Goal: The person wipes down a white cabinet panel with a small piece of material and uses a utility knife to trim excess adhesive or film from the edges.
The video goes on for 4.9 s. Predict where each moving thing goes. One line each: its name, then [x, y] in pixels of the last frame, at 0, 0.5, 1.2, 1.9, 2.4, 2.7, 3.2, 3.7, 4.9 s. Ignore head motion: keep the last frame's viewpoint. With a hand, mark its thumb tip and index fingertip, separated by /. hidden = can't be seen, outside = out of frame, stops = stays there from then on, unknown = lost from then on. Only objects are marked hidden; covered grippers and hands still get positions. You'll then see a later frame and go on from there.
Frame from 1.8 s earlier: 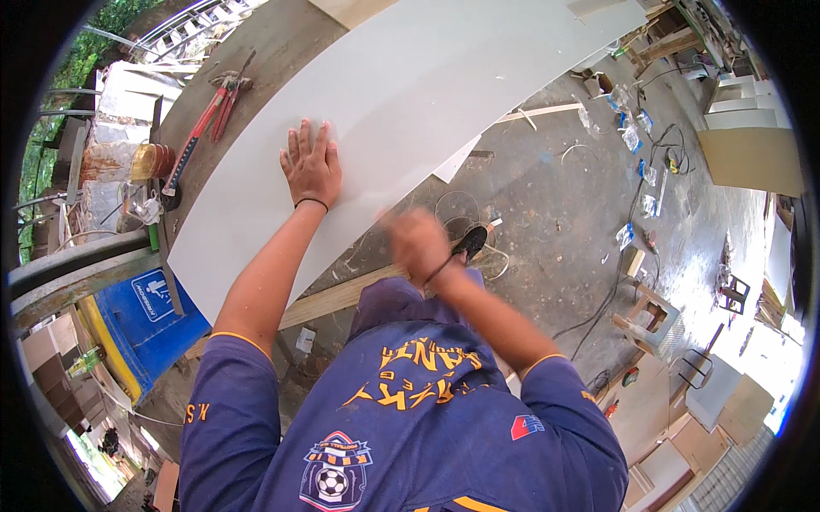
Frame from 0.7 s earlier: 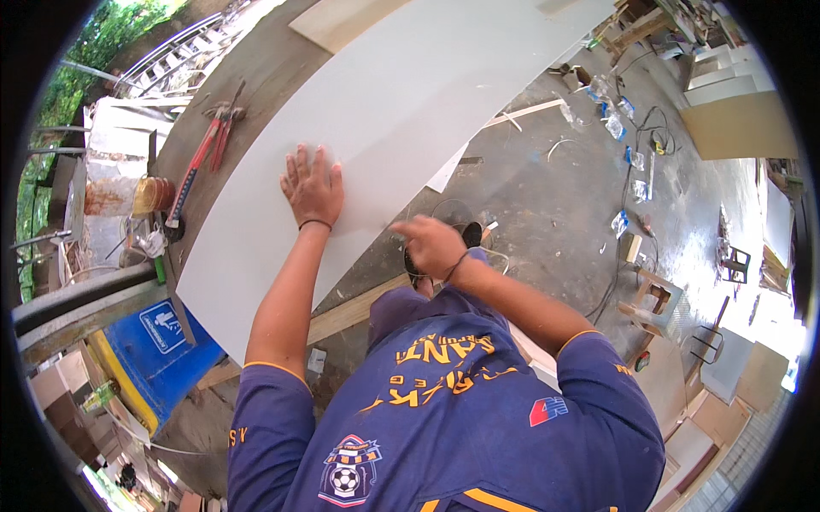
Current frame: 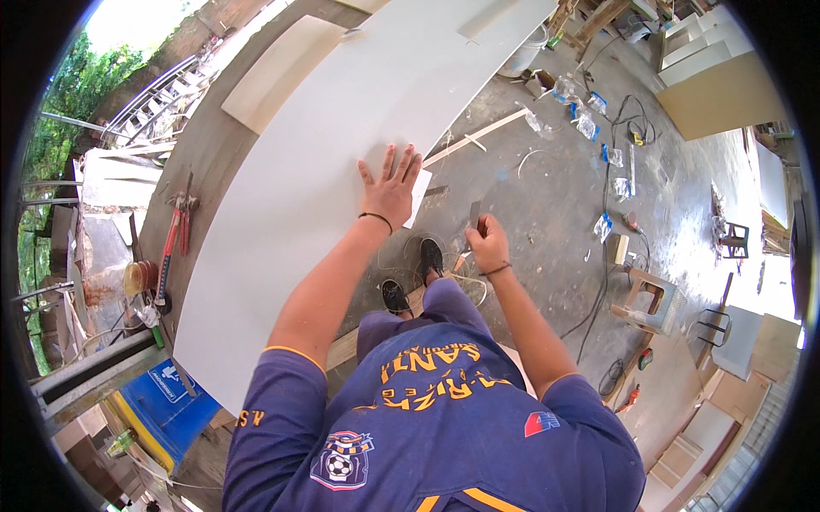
small metal utility knife blade: [475, 215] [496, 60] [507, 60] [500, 60] [436, 120] [416, 156] [429, 139] [432, 130] [534, 288]
left hand: [404, 188]/[415, 157] [288, 267]/[267, 248] stops
right hand: [468, 231]/[471, 225] [496, 71]/[495, 56] [514, 73]/[505, 58] [503, 72]/[498, 64] [444, 140]/[435, 126] [431, 168]/[414, 156] [439, 151]/[426, 137] [442, 145]/[429, 129] [533, 300]/[536, 286]

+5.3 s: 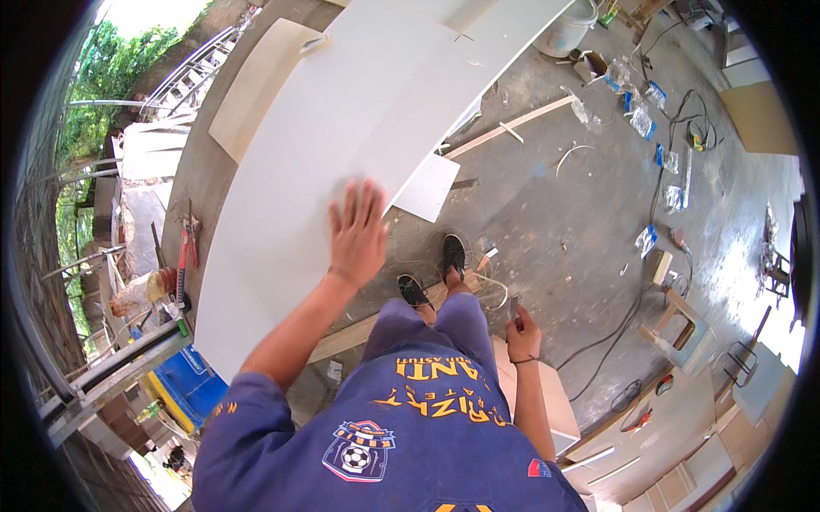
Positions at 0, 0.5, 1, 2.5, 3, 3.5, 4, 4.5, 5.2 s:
small metal utility knife blade: [516, 308] [532, 278] [418, 212] [320, 302] [337, 283] [346, 258] [349, 249] [331, 279] [296, 338]
left hand: [380, 226]/[377, 189] [428, 198]/[411, 158] [289, 380]/[264, 375] [264, 399]/[267, 397] [264, 397]/[266, 391] [264, 396]/[265, 389] [262, 398]/[266, 398] [251, 385]/[249, 381] [224, 345]/[215, 344]
right hand: [510, 322]/[516, 306] [528, 295]/[533, 280] [429, 231]/[417, 208] [333, 310]/[309, 301] [347, 292]/[329, 278] [355, 276]/[339, 262] [358, 266]/[344, 248] [341, 295]/[327, 276] [312, 346]/[294, 339]

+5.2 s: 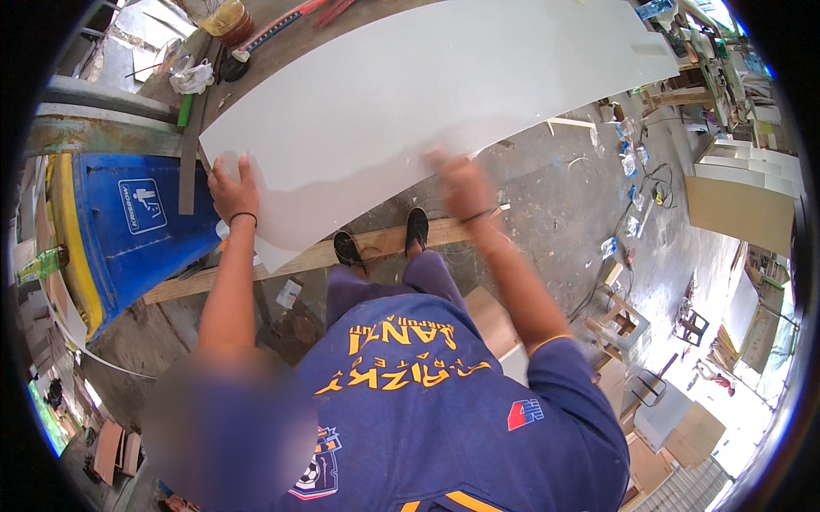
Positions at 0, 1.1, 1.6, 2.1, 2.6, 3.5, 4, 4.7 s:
small metal utility knife blade: [430, 159] [300, 251] [276, 261] [278, 268] [445, 147] [470, 137] [447, 152] [493, 133]
left hand: [245, 157]/[219, 158] [267, 155]/[263, 132] [268, 152]/[263, 130] [270, 154]/[264, 132] [271, 161]/[260, 136] [369, 216]/[369, 181] [375, 238]/[372, 208] [274, 253]/[271, 241]
right hand: [450, 175]/[429, 158] [319, 263]/[298, 248] [297, 273]/[277, 261] [295, 286]/[279, 273] [452, 168]/[441, 145] [481, 157]/[467, 135] [482, 156]/[463, 140] [493, 151]/[487, 125]

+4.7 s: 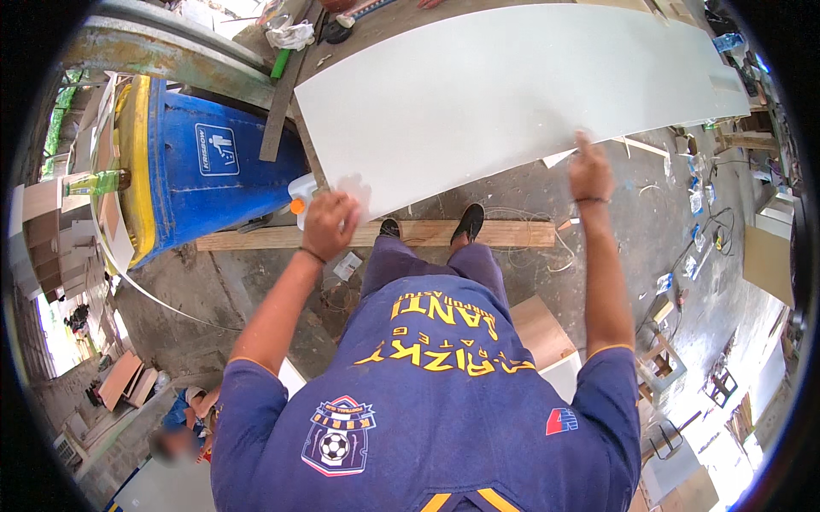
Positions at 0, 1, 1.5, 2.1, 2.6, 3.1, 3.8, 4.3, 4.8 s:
small metal utility knife blade: [580, 138] [332, 236] [332, 240] [421, 197] [417, 204] [333, 236] [339, 241] [379, 212] [498, 169]
left hand: [354, 213]/[353, 201] [373, 122]/[371, 93] unknown
right hand: [579, 156]/[576, 129] [362, 251]/[348, 228] [347, 263]/[333, 244] [423, 225]/[419, 194] [415, 230]/[414, 200] [356, 252]/[346, 229] [359, 253]/[351, 232] [382, 235]/[377, 207] [494, 186]/[497, 162]

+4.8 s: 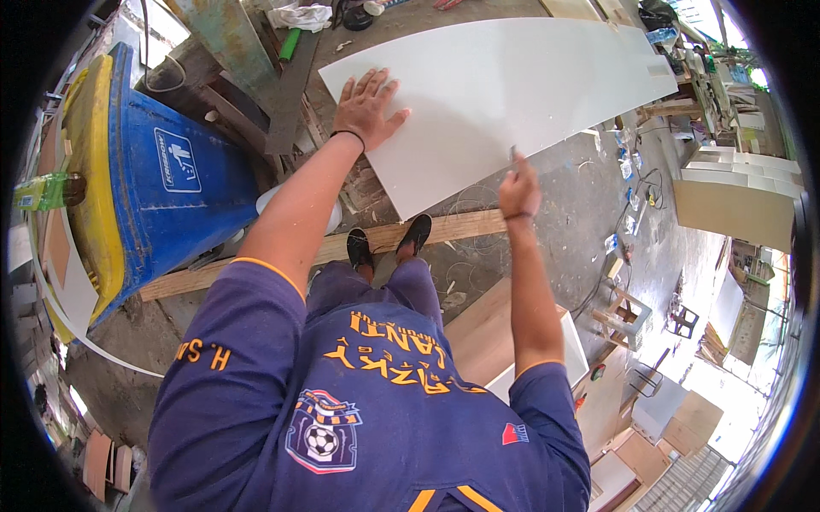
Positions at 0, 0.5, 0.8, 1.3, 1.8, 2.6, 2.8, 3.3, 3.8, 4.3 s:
small metal utility knife blade: [515, 155] [527, 146] [434, 193] [376, 221] [481, 169] [335, 252] [468, 221] [493, 251] [582, 121] [576, 127]
right hand: [513, 170]/[514, 149] [527, 162]/[524, 147] [468, 196]/[453, 178] [405, 234]/[390, 216] [474, 191]/[471, 168] [372, 251]/[358, 234] [466, 237]/[471, 218] [488, 264]/[492, 249] [580, 136]/[582, 119] [571, 140]/[574, 124]

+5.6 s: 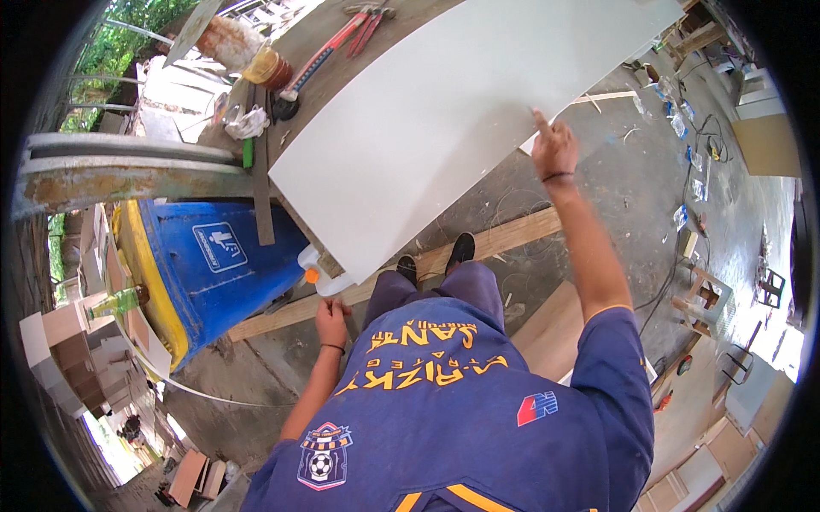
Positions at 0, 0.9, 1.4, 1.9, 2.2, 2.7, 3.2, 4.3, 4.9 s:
small metal utility knife blade: [537, 116] [396, 244] [355, 284] [348, 290] [422, 226] [368, 272] [350, 299] [457, 306] [537, 275]
left hand: [337, 299]/[339, 302] [315, 308]/[313, 295] [322, 313]/[320, 298] [327, 306]/[326, 294] [318, 311]/[319, 302] [331, 307]/[331, 295] [333, 297]/[331, 284] [425, 244]/[433, 211] [513, 138]/[527, 108]
right hand: [546, 134]/[536, 110] [410, 263]/[390, 244] [371, 298]/[356, 283] [363, 306]/[347, 293] [427, 241]/[417, 226] [377, 288]/[363, 273] [366, 310]/[348, 296] [455, 319]/[461, 303] [530, 290]/[537, 275]

